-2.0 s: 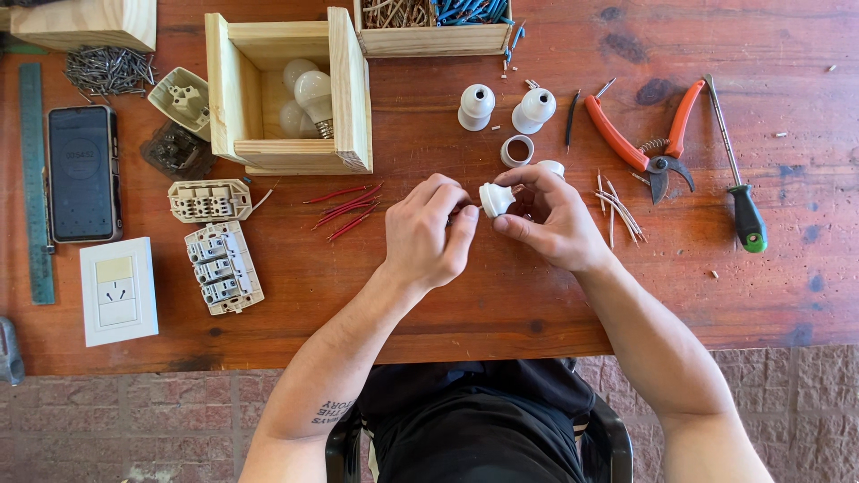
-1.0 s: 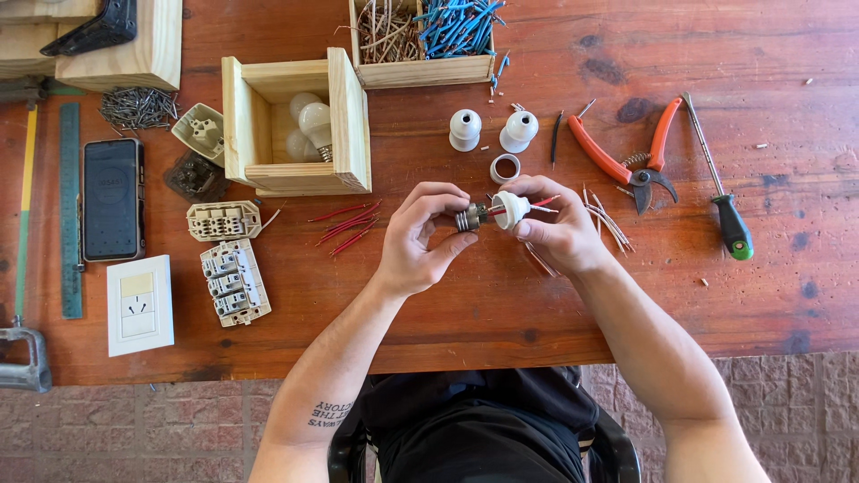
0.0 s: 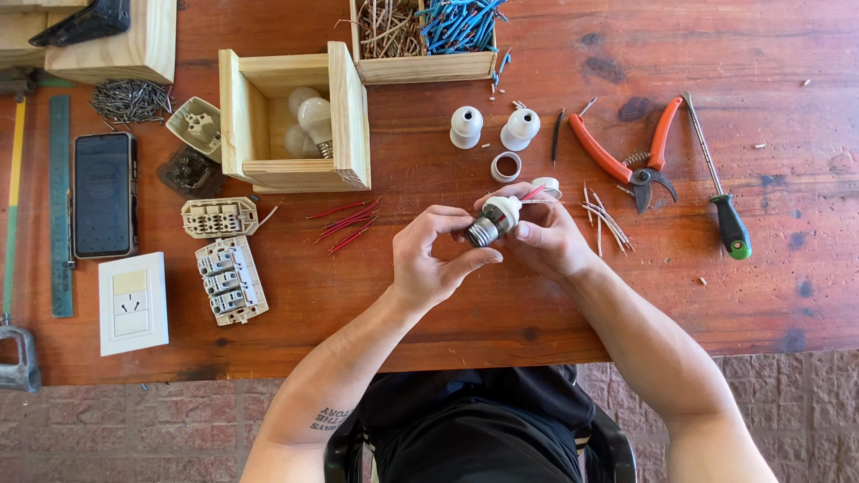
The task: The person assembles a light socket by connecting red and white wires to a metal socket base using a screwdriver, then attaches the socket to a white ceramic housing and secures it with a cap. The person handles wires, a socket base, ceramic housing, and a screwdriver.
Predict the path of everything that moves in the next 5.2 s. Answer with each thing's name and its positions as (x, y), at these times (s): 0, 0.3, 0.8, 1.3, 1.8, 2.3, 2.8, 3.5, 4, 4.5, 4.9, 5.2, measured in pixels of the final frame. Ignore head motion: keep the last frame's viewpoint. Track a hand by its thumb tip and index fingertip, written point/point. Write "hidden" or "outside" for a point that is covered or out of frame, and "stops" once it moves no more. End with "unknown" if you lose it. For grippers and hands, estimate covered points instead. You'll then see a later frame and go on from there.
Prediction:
white domed socket cap: (503, 211) (499, 212) (499, 208) (496, 199) (472, 220) (477, 219) (474, 228) (477, 224) (482, 229) (481, 231) (478, 237) (482, 244)
metal socket base with red and white wires: (483, 229) (480, 228) (480, 226) (492, 224) (489, 230) (496, 231) (494, 234) (499, 231) (501, 230) (499, 228) (497, 236) (503, 243)
left hand: (498, 251)/(470, 221) (491, 245)/(464, 221) (492, 241)/(463, 217) (497, 239)/(482, 205) (481, 238)/(476, 215) (486, 242)/(481, 196) (480, 241)/(485, 206) (491, 244)/(485, 204) (488, 248)/(487, 209) (492, 251)/(491, 204) (493, 259)/(487, 211) (498, 267)/(497, 219)
right hand: (509, 236)/(488, 194) (506, 237)/(491, 193) (507, 231)/(490, 189) (513, 217)/(487, 190) (507, 231)/(495, 226) (488, 248)/(489, 213) (485, 246)/(488, 215) (493, 245)/(494, 212) (492, 246)/(496, 203) (497, 243)/(497, 203) (495, 250)/(495, 214) (500, 263)/(500, 222)

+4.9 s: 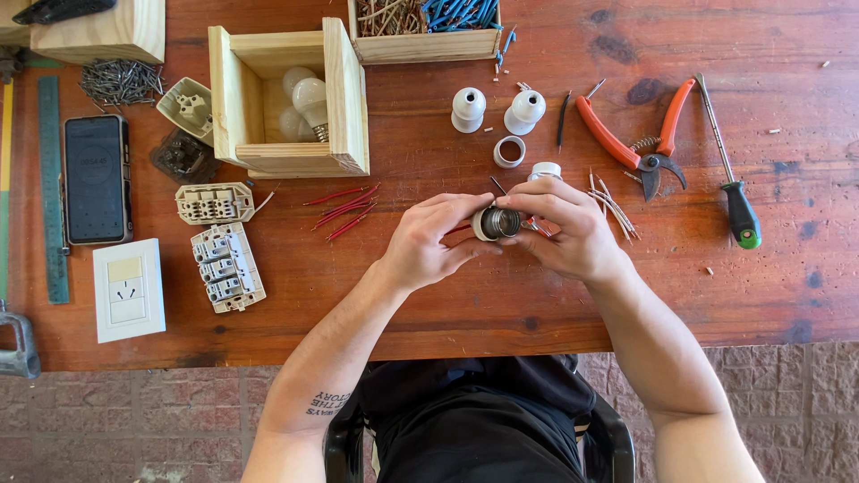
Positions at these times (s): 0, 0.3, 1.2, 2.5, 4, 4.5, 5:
white domed socket cap: (481, 224) (484, 232) (487, 244) (480, 247) (466, 214) (464, 208) (466, 202)
metal socket base with red and white wires: (501, 223) (507, 230) (507, 245) (499, 246) (480, 209) (484, 204) (478, 202)
white threaded socket ring: (509, 152) (509, 152) (509, 152) (509, 152) (509, 152) (521, 160) (490, 206)
left hand: (496, 247)/(490, 197) (501, 256)/(500, 205) (499, 271)/(506, 222) (486, 266)/(497, 222) (479, 230)/(485, 191) (475, 225)/(481, 186) (467, 222)/(475, 182)
right hand: (499, 238)/(498, 201) (503, 251)/(503, 208) (513, 253)/(504, 228) (499, 263)/(497, 239) (527, 174)/(524, 146) (521, 180)/(521, 142) (496, 220)/(490, 190)

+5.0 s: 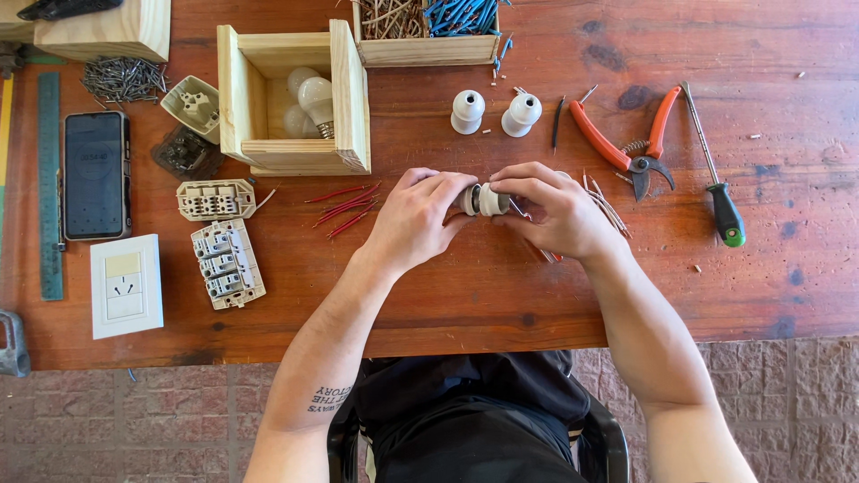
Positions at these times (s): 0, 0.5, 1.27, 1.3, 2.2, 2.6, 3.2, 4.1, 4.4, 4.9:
white domed socket cap: (467, 200) (469, 201) (499, 186) (497, 187) (476, 190) stops
white threaded socket ring: (493, 201) (485, 202) (519, 188) (517, 190) (497, 192) stops
left hand: (467, 220)/(476, 181) (469, 217)/(478, 180) (463, 196)/(456, 161) (469, 200)/(469, 168) (474, 193)/(475, 175) (485, 201)/(481, 181) (474, 192)/(474, 176) (484, 203)/(480, 184) (483, 202)/(478, 182) (477, 200)/(477, 180)
right hand: (497, 217)/(491, 187) (490, 218)/(487, 194) (502, 213)/(534, 176) (500, 215)/(532, 177) (488, 209)/(497, 180) (498, 206)/(502, 177) (488, 211)/(494, 178) (507, 196)/(496, 196) (501, 207)/(499, 181) (497, 205)/(496, 178)

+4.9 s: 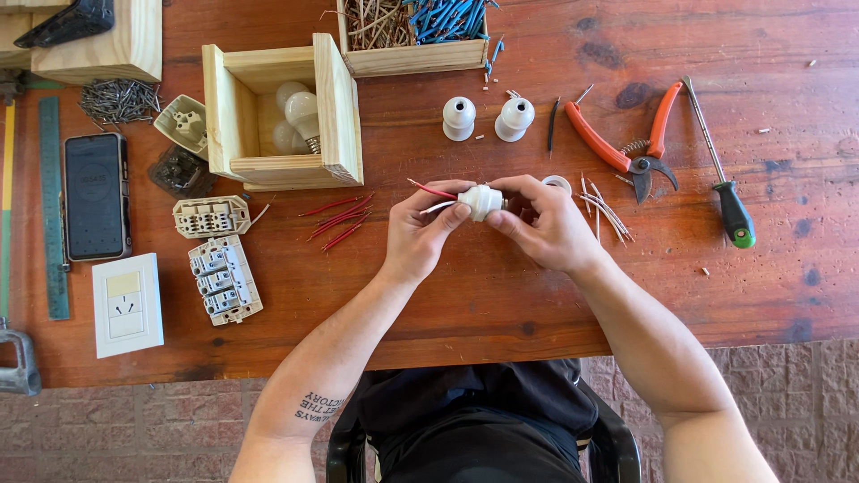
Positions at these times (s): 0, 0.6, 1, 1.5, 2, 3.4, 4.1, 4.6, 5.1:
white threaded socket ring: (491, 203) (488, 217) (478, 210) (482, 214) (479, 205) (480, 211) (481, 213) (483, 208) (483, 218)
left hand: (468, 207)/(467, 187) (475, 209)/(480, 186) (465, 205)/(489, 172) (474, 180)/(509, 172) (455, 172)/(496, 156) (445, 178)/(507, 167) (450, 174)/(512, 178) (443, 169)/(509, 169) (461, 173)/(512, 186)
right hand: (489, 212)/(488, 183) (490, 198)/(481, 235) (473, 228)/(480, 199) (472, 233)/(481, 201) (479, 225)/(479, 184) (483, 206)/(474, 200) (492, 204)/(478, 213) (478, 223)/(484, 200) (490, 200)/(486, 226)

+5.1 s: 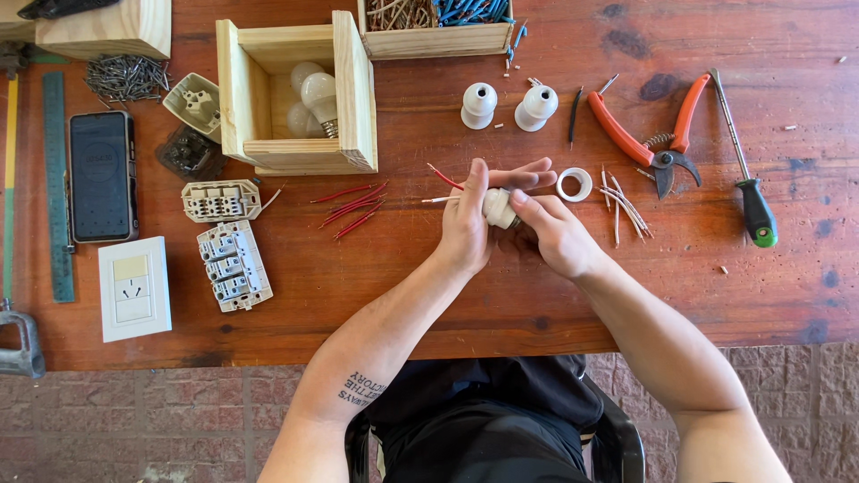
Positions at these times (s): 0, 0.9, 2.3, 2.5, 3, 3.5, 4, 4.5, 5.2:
white domed socket cap: (489, 205) (483, 199) (512, 182) (493, 172) (467, 187) (476, 191) (478, 193) (471, 186) (480, 193)
white threaded socket ring: (503, 209) (501, 205) (528, 195) (510, 185) (487, 190) (495, 193) (498, 195) (492, 187) (500, 195)
white flared socket collar: (574, 184) (574, 184) (574, 184) (574, 184) (547, 178) (519, 195) (518, 195) (512, 187) (521, 196)
left hand: (483, 162)/(536, 177) (465, 156)/(530, 171) (519, 202)/(528, 158) (498, 192)/(508, 147) (477, 207)/(476, 169) (487, 209)/(481, 172) (495, 217)/(486, 170) (486, 205)/(478, 164) (495, 218)/(487, 172)
right hand: (511, 191)/(504, 218) (517, 200)/(505, 190) (567, 157)/(522, 193) (567, 173)/(573, 139) (543, 206)/(546, 162) (512, 222)/(517, 180) (516, 216)/(520, 173) (517, 218)/(520, 160) (546, 178)/(514, 182)

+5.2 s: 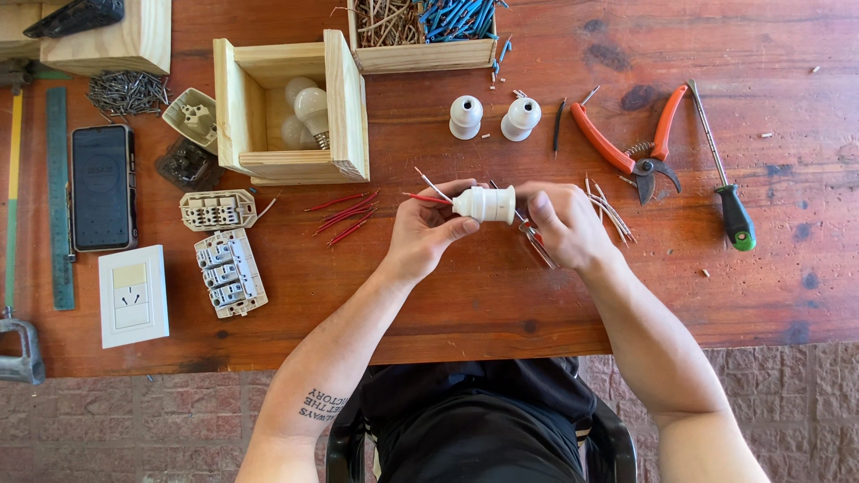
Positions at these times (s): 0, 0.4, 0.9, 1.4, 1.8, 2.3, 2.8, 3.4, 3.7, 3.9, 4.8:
white domed socket cap: (466, 203) (462, 198) (460, 199) (459, 203) (483, 201) (481, 215) (446, 183) (443, 179) (446, 179) (449, 180) (440, 182)
white threaded socket ring: (485, 204) (479, 199) (478, 201) (475, 206) (495, 209) (494, 226) (452, 188) stops
white flared socket collar: (505, 205) (498, 202) (497, 204) (494, 210) (508, 220) (505, 236) (465, 198) (468, 192) stops
white light bulb: (313, 110) (313, 110) (313, 110) (313, 110) (313, 110) (306, 121) (532, 140) (515, 210) (504, 213) (504, 211) (505, 205)
left hand: (480, 226)/(473, 182) (471, 217)/(466, 179) (471, 215)/(466, 179) (474, 220)/(468, 183) (493, 217)/(487, 191) (492, 228)/(488, 216) (430, 169)/(463, 192) (426, 175)/(447, 183) (428, 175)/(448, 181) (432, 178)/(451, 184) (442, 188)/(448, 175)
right hand: (528, 187)/(499, 191) (502, 228)/(496, 172) (492, 229)/(501, 177) (491, 225)/(494, 195) (468, 167)/(467, 127) (298, 131)/(300, 98) (515, 173)/(578, 123) (512, 235)/(525, 205) (503, 236)/(512, 210) (501, 234)/(509, 208) (502, 230)/(521, 185)

